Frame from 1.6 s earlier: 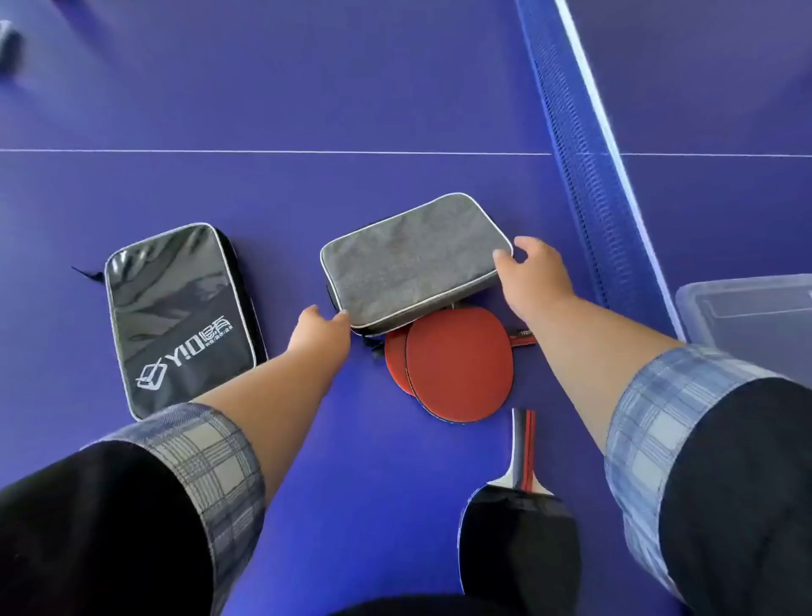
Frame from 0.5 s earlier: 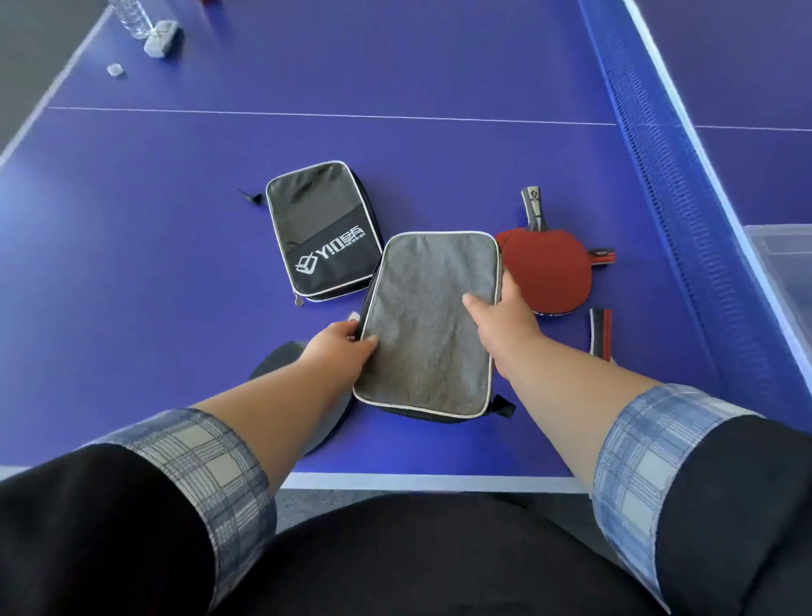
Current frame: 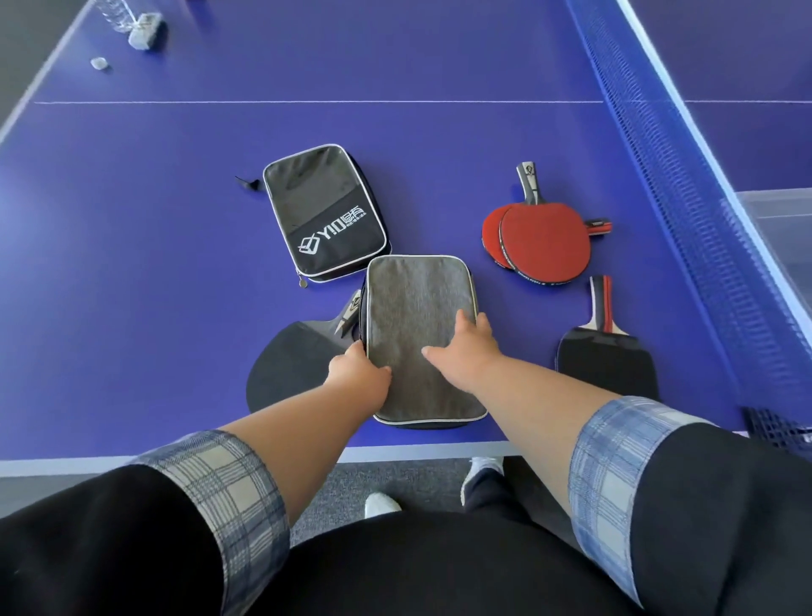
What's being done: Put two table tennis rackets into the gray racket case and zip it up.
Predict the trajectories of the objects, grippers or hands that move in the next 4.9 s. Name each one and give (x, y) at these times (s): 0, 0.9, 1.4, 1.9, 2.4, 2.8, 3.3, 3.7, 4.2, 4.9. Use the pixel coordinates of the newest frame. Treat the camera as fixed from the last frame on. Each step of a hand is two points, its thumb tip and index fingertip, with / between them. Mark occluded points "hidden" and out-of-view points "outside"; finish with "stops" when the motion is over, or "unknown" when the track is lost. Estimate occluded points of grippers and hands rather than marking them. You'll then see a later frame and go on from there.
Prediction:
gray fabric racket case: (422, 339) (491, 327) (486, 329) (511, 321) stops
red racket with gray handle: (543, 239) (543, 239) (543, 239) (544, 229) (572, 184) (546, 196) (459, 295) (434, 348) (431, 343) (433, 342)
left hand: (386, 364)/(373, 352) (576, 364)/(553, 310) (547, 368)/(542, 338) (519, 243)/(496, 232) (542, 194)/(523, 171) (514, 211)/(510, 186) (421, 309)/(428, 283) (388, 363)/(392, 352) (389, 365)/(386, 359) (426, 360)/(403, 341)
right hand: (421, 346)/(462, 309) (575, 295)/(598, 237) (580, 326)/(585, 314) (592, 237)/(586, 241) (616, 189)/(608, 176) (590, 204)/(577, 200) (502, 309)/(493, 302) (481, 356)/(475, 363) (469, 355)/(471, 344) (486, 357)/(500, 350)

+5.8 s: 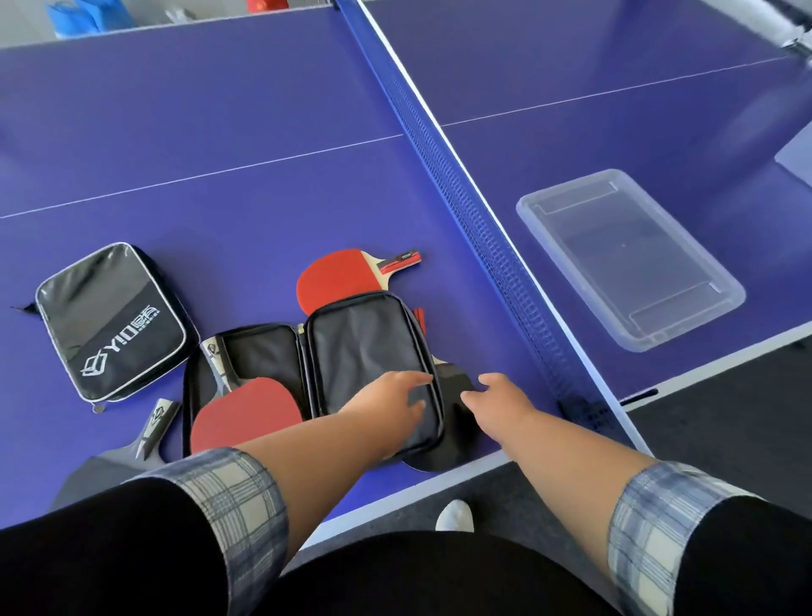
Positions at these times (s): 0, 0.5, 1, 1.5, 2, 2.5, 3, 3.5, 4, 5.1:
gray fabric racket case: (317, 381) (320, 385) (315, 389) (314, 381) (314, 381) (314, 381) (314, 381) (314, 381) (328, 391) (241, 404)
black racket with red-striped handle: (454, 409) (457, 415) (489, 358) (404, 363) (241, 433) (231, 436) (236, 434) (246, 434) (229, 418) hidden
left hand: (421, 399)/(430, 374) (458, 417)/(452, 380) (451, 398)/(418, 370) (364, 372)/(352, 356) (191, 450)/(208, 431) (189, 462)/(198, 444) (196, 440)/(205, 419) (204, 425)/(208, 413) (325, 393)/(322, 361) (192, 374)/(188, 340)
right hand: (464, 392)/(482, 375) (455, 386)/(458, 387) (516, 320)/(508, 321) (439, 326)/(431, 335) (292, 409)/(282, 393) (283, 418)/(298, 386) (275, 416)/(303, 376) (277, 417)/(309, 380) (402, 368)/(435, 348) (245, 381)/(245, 354)

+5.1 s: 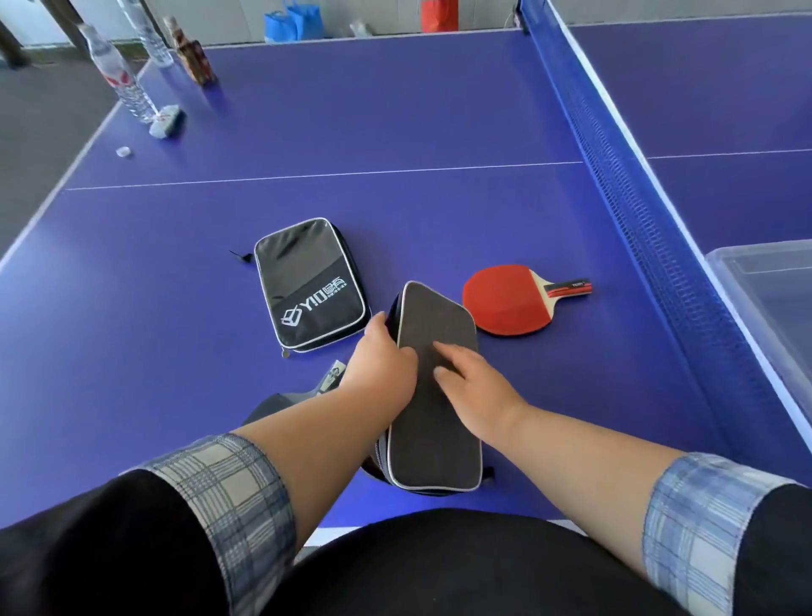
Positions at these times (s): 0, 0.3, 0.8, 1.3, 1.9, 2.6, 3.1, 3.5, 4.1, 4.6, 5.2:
gray fabric racket case: (429, 387) (410, 393) (413, 398) (417, 396) (435, 385) (443, 393) (443, 391) (442, 387) (439, 388) (444, 389) (453, 399)
left hand: (401, 349)/(395, 318) (364, 372)/(353, 325) (410, 385)/(418, 334) (449, 362)/(418, 324) (471, 374)/(465, 328) (471, 407)/(500, 366) (449, 388)/(430, 348) (445, 389)/(430, 348) (442, 393)/(429, 352) (493, 351)/(487, 330) (500, 320)/(500, 327)
right hand: (436, 368)/(433, 342) (411, 410)/(422, 361) (441, 395)/(454, 361) (477, 343)/(471, 330) (509, 364)/(509, 363) (538, 425)/(542, 430) (543, 442)/(543, 455) (560, 415)/(561, 424) (540, 349)/(541, 355) (519, 330)/(512, 330) (478, 355)/(516, 317)

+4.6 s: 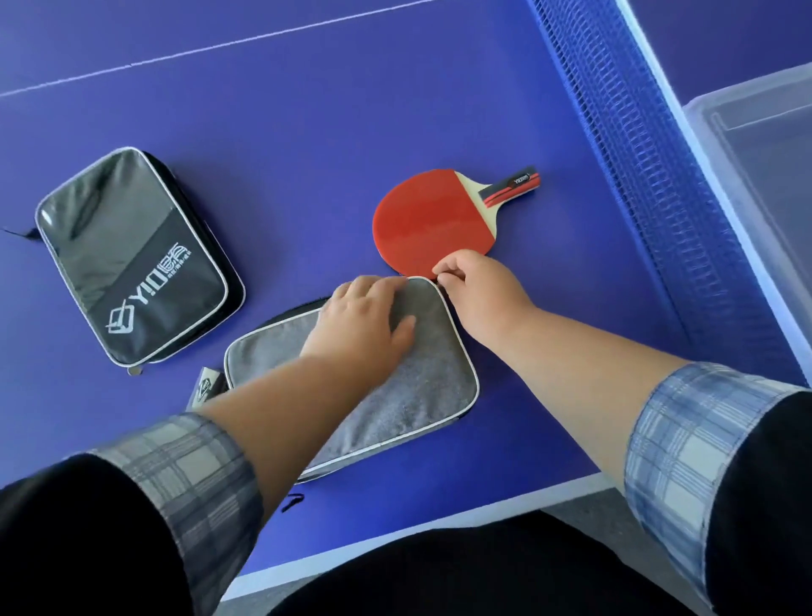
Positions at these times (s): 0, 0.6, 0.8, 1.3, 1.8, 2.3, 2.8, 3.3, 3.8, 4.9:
gray fabric racket case: (355, 378) (365, 392) (359, 394) (358, 386) (354, 383) (356, 379) (362, 370) (359, 362) (364, 356) (360, 354)
left hand: (409, 318)/(401, 284) (418, 266)/(421, 271) (412, 261)/(412, 276) (359, 278)/(359, 294) (314, 287)/(321, 308) (231, 343)/(227, 357) (189, 396)/(199, 406) (209, 437)/(216, 436) (211, 421)/(220, 413) (280, 510)/(280, 516)
right hand: (445, 273)/(435, 275) (390, 328)/(435, 263) (372, 348)/(433, 281) (373, 296)/(388, 251) (316, 345)/(341, 287) (310, 363)/(341, 294) (311, 364)/(342, 294) (313, 358)/(332, 290) (251, 430)/(242, 363) (250, 432)/(240, 362)

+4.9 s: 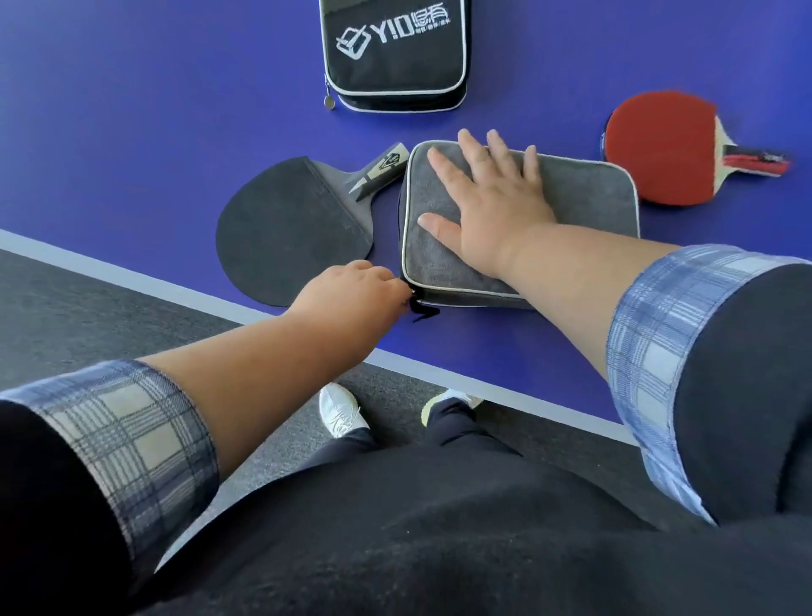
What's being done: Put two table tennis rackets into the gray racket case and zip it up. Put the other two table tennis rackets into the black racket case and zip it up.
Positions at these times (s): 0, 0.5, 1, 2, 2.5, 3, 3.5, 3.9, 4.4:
gray fabric racket case: (518, 226) (495, 236) (630, 273) (754, 304) stops
black racket case with white logo: (395, 38) (395, 38) (395, 38) (395, 38) (395, 38) (393, 15) (467, 0) (557, 191) (533, 264)
left hand: (399, 303)/(394, 309) (439, 243)/(427, 236) (618, 236)/(620, 209) (753, 248)/(802, 210) (471, 122)/(485, 57) (343, 58)/(339, 50) (390, 63)/(401, 26) (499, 259)/(510, 218) (505, 343)/(472, 298)
right hand: (422, 217)/(436, 155) (606, 258)/(605, 258) (747, 352)/(773, 338) outside/(784, 358) (557, 108)/(572, 80) (443, 29)/(483, 46) (503, 50)/(515, 61) (615, 261)/(616, 258) (612, 343)/(599, 344)

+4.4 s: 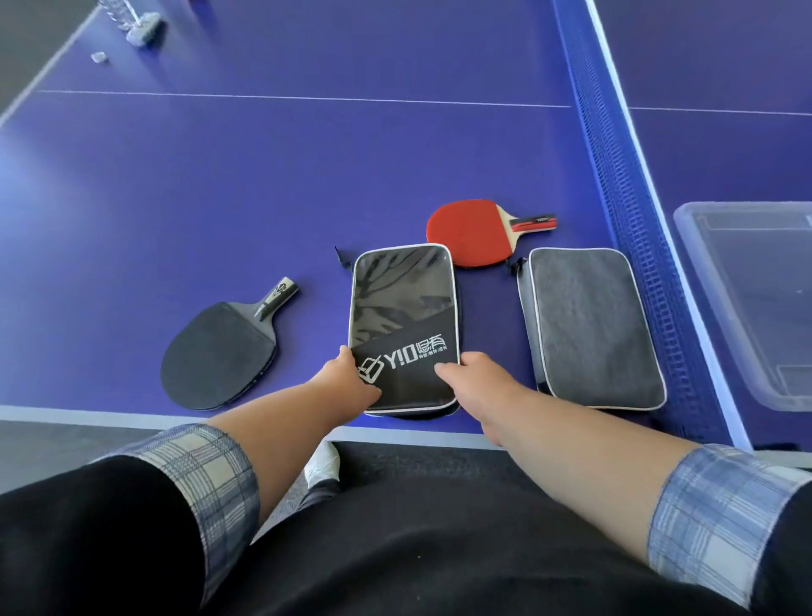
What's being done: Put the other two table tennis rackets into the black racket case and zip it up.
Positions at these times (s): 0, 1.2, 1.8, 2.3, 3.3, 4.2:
black racket case with white logo: (405, 330) (356, 325) (352, 335) stops
red racket with red-striped handle: (473, 232) (473, 232) (473, 232) (473, 232) (434, 197) (396, 300)
left hand: (375, 389)/(351, 364) (211, 366)/(224, 326) (262, 296)/(277, 277) (424, 230)/(424, 218) (396, 170)/(389, 161) (383, 259)/(406, 246)
right hand: (442, 365)/(442, 370) (314, 374)/(325, 332) (346, 317)/(382, 284) (548, 204)/(546, 212) (519, 211)/(525, 207) (404, 382)/(411, 387)

